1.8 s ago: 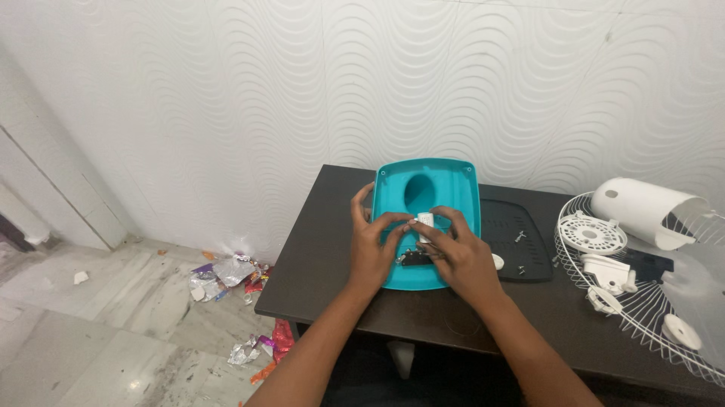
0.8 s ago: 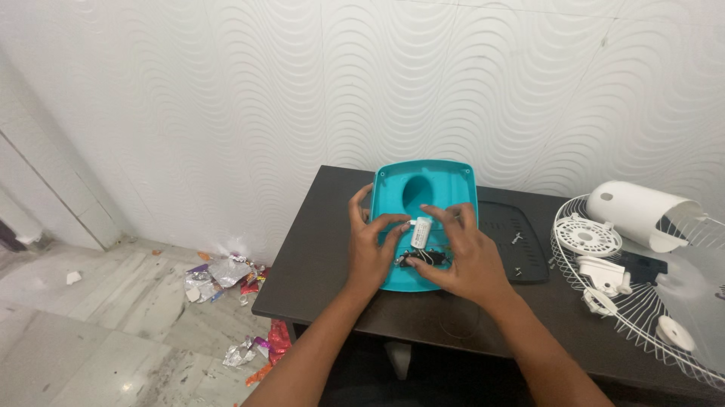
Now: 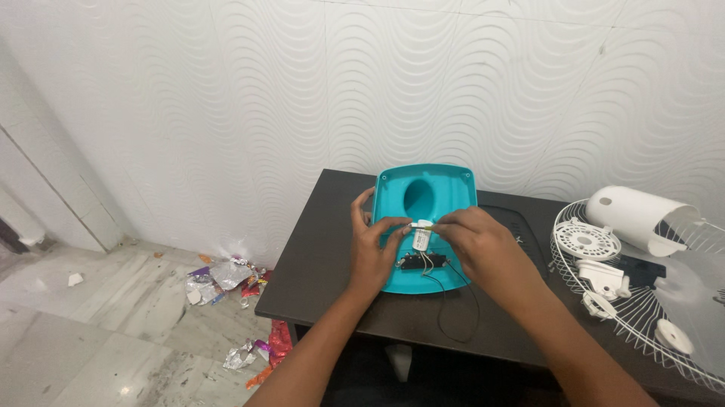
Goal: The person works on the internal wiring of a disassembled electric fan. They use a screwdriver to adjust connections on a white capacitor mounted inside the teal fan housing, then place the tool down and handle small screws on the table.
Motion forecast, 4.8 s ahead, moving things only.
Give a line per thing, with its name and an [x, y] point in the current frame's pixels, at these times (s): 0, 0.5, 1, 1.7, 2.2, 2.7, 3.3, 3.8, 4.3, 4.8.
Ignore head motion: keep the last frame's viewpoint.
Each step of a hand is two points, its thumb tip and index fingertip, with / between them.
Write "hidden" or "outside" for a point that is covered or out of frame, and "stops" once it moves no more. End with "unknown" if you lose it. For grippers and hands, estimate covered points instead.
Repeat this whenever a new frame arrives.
yellow-handled screwdriver: [432, 227] [427, 225] [405, 248] hidden hidden hidden hidden hidden hidden hidden
left hand: [409, 231]/[408, 224] [410, 231]/[409, 224] [408, 230]/[409, 222] [409, 231]/[409, 226] [412, 229]/[410, 225] [407, 228]/[409, 223] [406, 225]/[404, 216] [385, 227]/[399, 204] stops
right hand: [447, 241]/[434, 227] [455, 247]/[428, 224] [437, 246]/[426, 229] [393, 342]/[376, 310] [399, 320]/[396, 297] [414, 236]/[412, 222] [409, 249]/[410, 224] stops

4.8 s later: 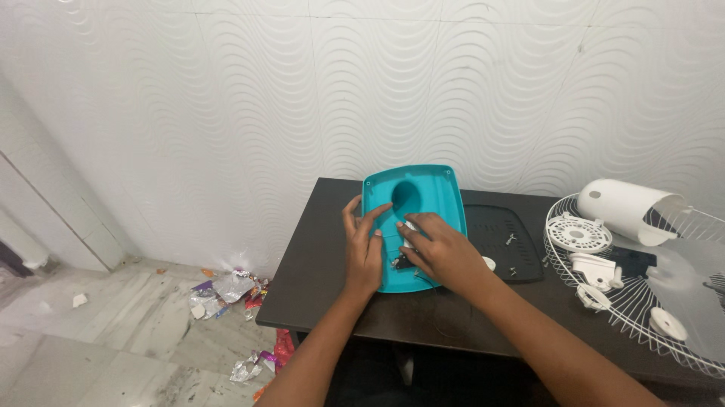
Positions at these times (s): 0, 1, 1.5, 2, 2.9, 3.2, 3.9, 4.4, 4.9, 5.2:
left hand: [375, 234]/[389, 209] [376, 231]/[388, 206] [370, 228]/[364, 192] [370, 229]/[363, 193] [398, 234]/[394, 223] [396, 230]/[395, 224] [395, 224]/[391, 207] [384, 221]/[393, 207] [379, 221]/[393, 208] [377, 222]/[391, 208]

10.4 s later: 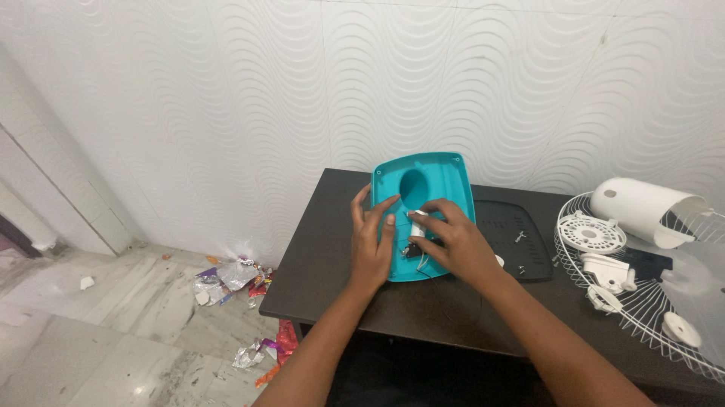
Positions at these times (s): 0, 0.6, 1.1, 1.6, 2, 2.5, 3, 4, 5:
left hand: [390, 213]/[398, 198] [404, 223]/[402, 216] [394, 218]/[400, 209] [396, 218]/[401, 205] [393, 216]/[400, 205] [390, 215]/[400, 205] [389, 214]/[401, 205] [402, 205]/[410, 195] unknown

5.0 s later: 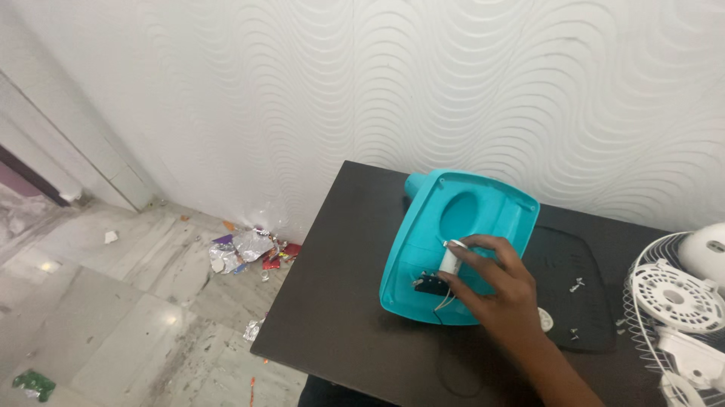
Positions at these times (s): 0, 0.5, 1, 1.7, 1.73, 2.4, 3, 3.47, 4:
teal fan base housing: [458, 246] [458, 243] [454, 244] [534, 219] [550, 214] [597, 234] [456, 283] [442, 292] [448, 238]
white capacitor: [451, 259] [449, 257] [446, 257] [518, 236] [531, 233] [568, 249] [447, 301] [432, 310] [440, 258]
right hand: [446, 278]/[454, 246] [443, 275]/[451, 243] [440, 279]/[442, 251] [508, 257]/[516, 227] [520, 255]/[529, 225] [558, 266]/[579, 239] [436, 317]/[442, 291] [418, 325]/[427, 301] [429, 271]/[436, 248]

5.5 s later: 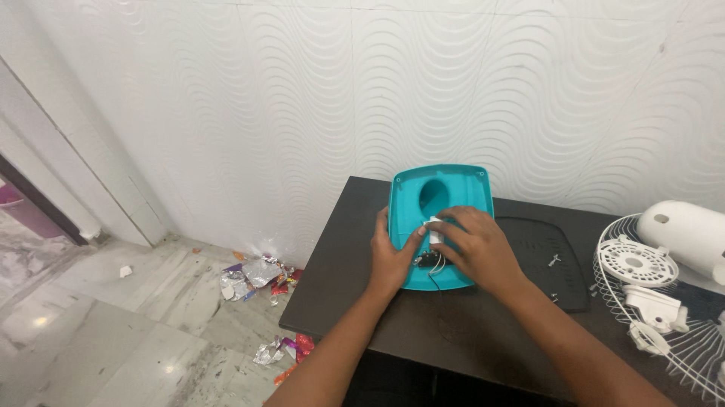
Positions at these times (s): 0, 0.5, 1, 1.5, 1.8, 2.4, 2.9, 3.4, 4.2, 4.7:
left hand: [425, 226]/[402, 205] [424, 226]/[402, 204] [429, 233]/[426, 223] [432, 228]/[430, 221] stops
right hand: [435, 247]/[433, 225] [436, 247]/[433, 225] [439, 248]/[437, 223] [444, 248]/[439, 220] [445, 247]/[443, 220] [445, 246]/[447, 221] [439, 249]/[437, 226] [439, 249]/[440, 225] [442, 249]/[442, 223] [506, 246]/[508, 224]

